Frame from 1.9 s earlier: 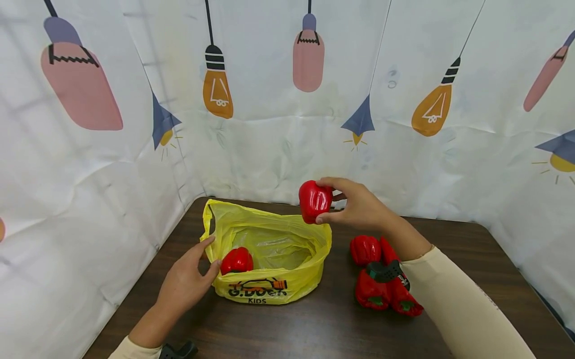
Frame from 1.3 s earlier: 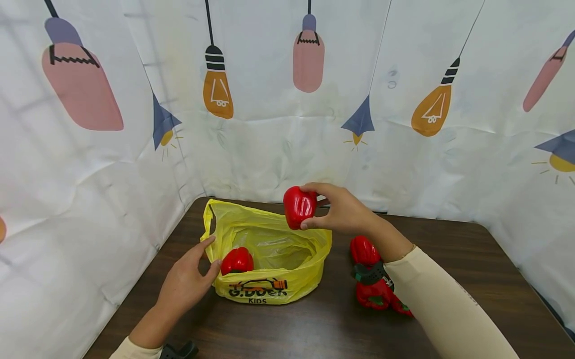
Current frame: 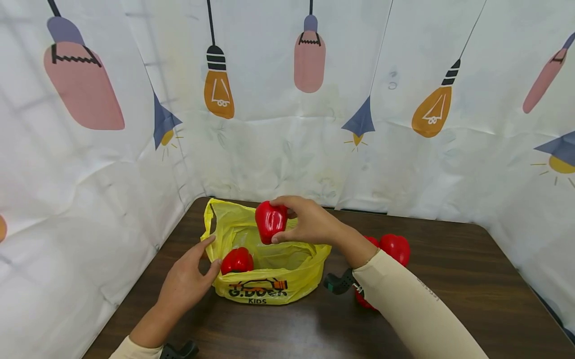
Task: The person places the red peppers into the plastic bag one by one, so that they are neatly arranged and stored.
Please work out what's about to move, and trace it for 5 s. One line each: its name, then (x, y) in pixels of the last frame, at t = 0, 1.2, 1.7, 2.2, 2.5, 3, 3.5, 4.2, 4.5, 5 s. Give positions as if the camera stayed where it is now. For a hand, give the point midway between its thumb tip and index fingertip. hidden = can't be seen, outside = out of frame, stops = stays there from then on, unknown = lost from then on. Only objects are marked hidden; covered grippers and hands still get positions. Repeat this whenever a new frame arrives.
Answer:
red bell pepper: (271, 221) (249, 227) (246, 230) (245, 230) (244, 229) (243, 227) (241, 227) (241, 232) stops
right hand: (262, 224) (238, 230) (234, 232) (232, 230) (231, 229) (230, 228) (229, 229) (228, 230) (230, 230) (234, 230)

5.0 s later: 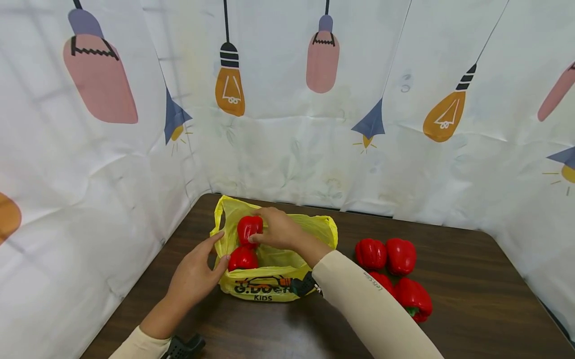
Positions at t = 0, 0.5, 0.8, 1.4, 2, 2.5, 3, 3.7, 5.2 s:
right hand: (241, 228) (254, 230) (263, 231) (288, 236) (323, 242) (349, 248) (375, 258) (399, 278) (406, 299)

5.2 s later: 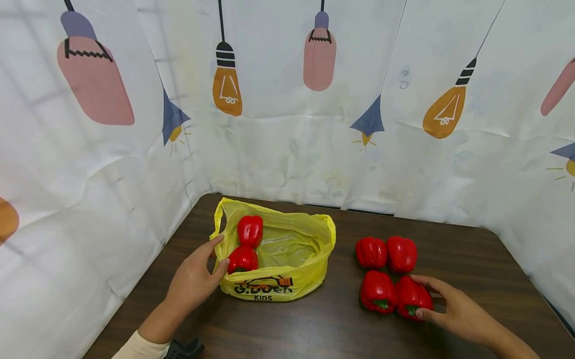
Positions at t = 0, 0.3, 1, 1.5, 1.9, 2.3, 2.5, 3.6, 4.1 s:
red bell pepper: (413, 298) (414, 299) (417, 297) (415, 276) (402, 263) (388, 258) (382, 256) (345, 253) (330, 250)
right hand: (407, 298) (409, 300) (413, 294) (412, 274) (400, 263) (386, 259) (380, 257) (341, 253) (325, 252)

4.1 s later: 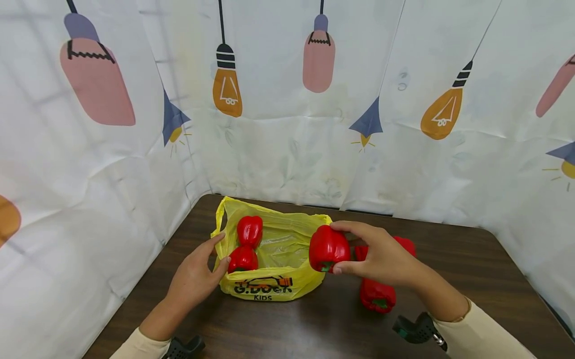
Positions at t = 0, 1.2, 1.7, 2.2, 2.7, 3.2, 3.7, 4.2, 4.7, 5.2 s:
red bell pepper: (330, 248) (296, 247) (288, 244) (278, 244) (274, 244) (274, 246) (272, 256) (270, 260) stops
right hand: (325, 251) (287, 249) (277, 246) (266, 245) (261, 245) (260, 250) (259, 258) (255, 263) (258, 263) (258, 258)

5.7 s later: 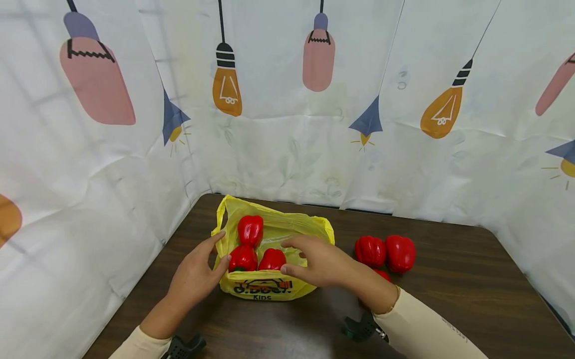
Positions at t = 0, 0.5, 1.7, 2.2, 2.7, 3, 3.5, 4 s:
right hand: (271, 261) (293, 267) (351, 259) (376, 254) (388, 253) (391, 253) (394, 255) (396, 257)

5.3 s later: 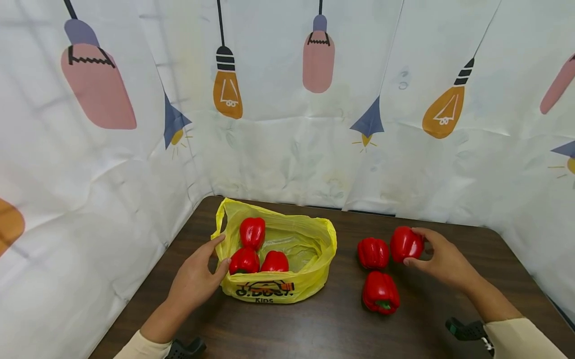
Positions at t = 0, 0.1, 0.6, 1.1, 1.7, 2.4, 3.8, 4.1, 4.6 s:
red bell pepper: (407, 245) (407, 242) (402, 239) (393, 235) (380, 227) (366, 219) (348, 207) (342, 202) (324, 204)
right hand: (404, 248) (403, 246) (398, 241) (388, 236) (377, 230) (363, 222) (343, 208) (337, 204) (319, 207)

